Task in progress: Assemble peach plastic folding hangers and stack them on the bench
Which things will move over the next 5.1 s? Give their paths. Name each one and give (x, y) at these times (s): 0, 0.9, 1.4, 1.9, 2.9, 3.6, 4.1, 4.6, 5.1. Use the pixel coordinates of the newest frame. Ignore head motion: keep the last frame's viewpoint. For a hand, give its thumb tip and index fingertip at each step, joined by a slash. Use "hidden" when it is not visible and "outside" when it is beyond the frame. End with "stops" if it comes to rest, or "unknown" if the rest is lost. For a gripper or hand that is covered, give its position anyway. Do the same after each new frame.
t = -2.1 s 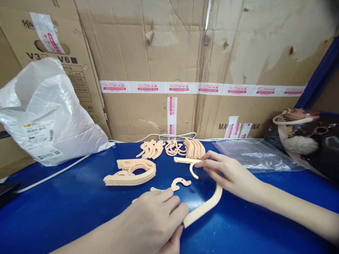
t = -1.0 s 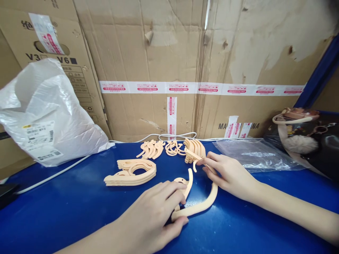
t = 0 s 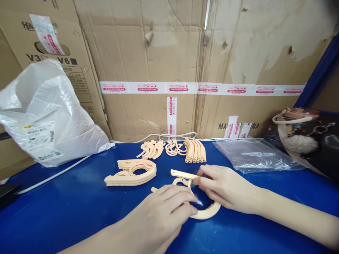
peach plastic folding hanger: (201, 201) (202, 223) (198, 224) (175, 196) (179, 190) (179, 190) (179, 192) stops
small peach hooked hanger end piece: (176, 182) (174, 183) (197, 162) hidden hidden hidden (214, 196) (215, 199) (216, 202)
left hand: (183, 216)/(198, 217) (191, 227)/(198, 234) (191, 219)/(184, 208) (175, 180)/(175, 185) (195, 198)/(194, 199) (194, 197)/(196, 204) (195, 201)/(198, 203) (196, 201)/(200, 205) (196, 204)/(199, 208)
right hand: (204, 187)/(197, 188) (191, 180)/(186, 177) (205, 157)/(205, 159) (206, 181)/(201, 186) (208, 183)/(217, 198) (210, 193)/(207, 192) (209, 198)/(204, 190) (208, 204)/(203, 187) (210, 210)/(207, 195)

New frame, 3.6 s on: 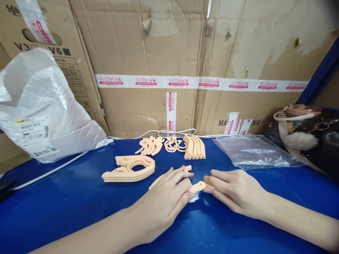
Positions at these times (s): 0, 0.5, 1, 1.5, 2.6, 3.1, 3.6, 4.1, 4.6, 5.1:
peach plastic folding hanger: (177, 187) (177, 189) (178, 190) (179, 191) (185, 202) (192, 202) (196, 202) (196, 196) (198, 191) (180, 175)
small peach hooked hanger end piece: hidden (213, 193) (214, 196) (215, 199) (205, 210) hidden hidden hidden hidden hidden
left hand: (193, 194)/(194, 200) (194, 198)/(197, 200) (195, 198)/(199, 202) (195, 201)/(198, 205) (184, 186)/(188, 182) (181, 197)/(195, 192) (176, 203)/(200, 184) (190, 217)/(194, 181) (197, 219)/(194, 167) (178, 193)/(180, 156)
right hand: (209, 190)/(206, 189) (208, 195)/(203, 186) (207, 201)/(202, 184) (209, 207)/(206, 192) (218, 230)/(211, 221) (220, 192)/(206, 199) (210, 210)/(201, 192) (210, 187)/(206, 180) (215, 188)/(220, 194) (209, 174)/(205, 184)

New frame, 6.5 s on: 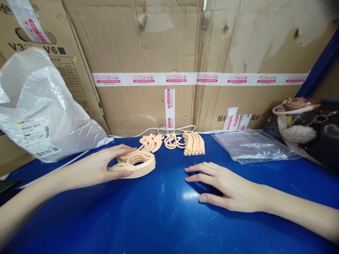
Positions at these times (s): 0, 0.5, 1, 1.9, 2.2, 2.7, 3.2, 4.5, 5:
left hand: (134, 168)/(139, 151) (120, 150)/(124, 146) (123, 155)/(124, 155) (121, 156)/(124, 154) (122, 159)/(126, 149) (123, 158)/(128, 143) (123, 158)/(128, 144) (122, 157)/(127, 145) (121, 156)/(126, 143)

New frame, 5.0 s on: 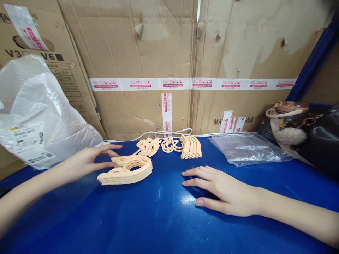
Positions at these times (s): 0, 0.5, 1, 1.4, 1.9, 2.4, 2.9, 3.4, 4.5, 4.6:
curved peach hanger arm: hidden hidden hidden hidden (198, 147) (199, 147) (195, 151) (187, 197) (194, 216) (194, 218)
curved peach hanger arm: hidden hidden hidden hidden (195, 146) (196, 146) (194, 148) (187, 189) (191, 208) (191, 209)
left hand: (117, 161)/(122, 148) (115, 158)/(120, 147) (116, 158)/(120, 147) (110, 153)/(115, 143) (189, 214)/(195, 193) (187, 210)/(196, 193) (183, 194)/(187, 168) (183, 199)/(178, 199) (179, 217)/(175, 213) (178, 217)/(175, 214)

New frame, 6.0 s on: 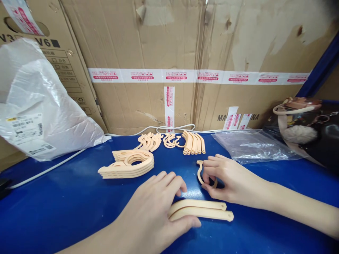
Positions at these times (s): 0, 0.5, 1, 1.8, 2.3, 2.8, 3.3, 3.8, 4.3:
small peach hooked hanger end piece: hidden hidden hidden (146, 140) (157, 126) (195, 170) (190, 161) (183, 168) (181, 172)
small peach hooked hanger end piece: hidden hidden hidden (144, 143) (154, 130) (166, 151) (181, 180) (179, 177) (177, 177)
left hand: (195, 214)/(185, 197) (155, 131)/(143, 134) (155, 136)/(147, 137) (156, 136)/(152, 137) (165, 125)/(164, 128) (191, 170)/(191, 170) (199, 168)/(187, 168) (178, 175)/(178, 166) (165, 181)/(169, 186)
right hand: (208, 186)/(210, 188) (204, 182)/(211, 188) (206, 181)/(212, 188) (205, 181)/(212, 187) (206, 180)/(213, 184) (210, 180)/(217, 182) (199, 171)/(199, 171) (192, 172)/(191, 168) (191, 176)/(188, 170)

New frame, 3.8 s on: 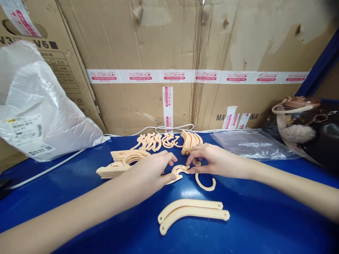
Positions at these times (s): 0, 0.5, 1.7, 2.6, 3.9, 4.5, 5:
curved peach hanger arm: (192, 212) (192, 212) (192, 212) (192, 213) (159, 172) (160, 184) (164, 187)
peach C-shaped hanger hook: (200, 183) (200, 183) (198, 184) (193, 162) (193, 160) (194, 161) (191, 162)
left hand: (175, 175)/(175, 166) (162, 181)/(166, 186) (162, 185)/(171, 172) (177, 222)/(172, 221) (166, 167)/(160, 186) (176, 188)/(180, 187) (175, 190)/(185, 188)
right hand: (189, 172)/(188, 168) (188, 177)/(185, 170) (202, 170)/(199, 173) (189, 172)/(188, 173) (190, 166)/(190, 173) (190, 169)/(190, 162) (190, 170)/(186, 157)

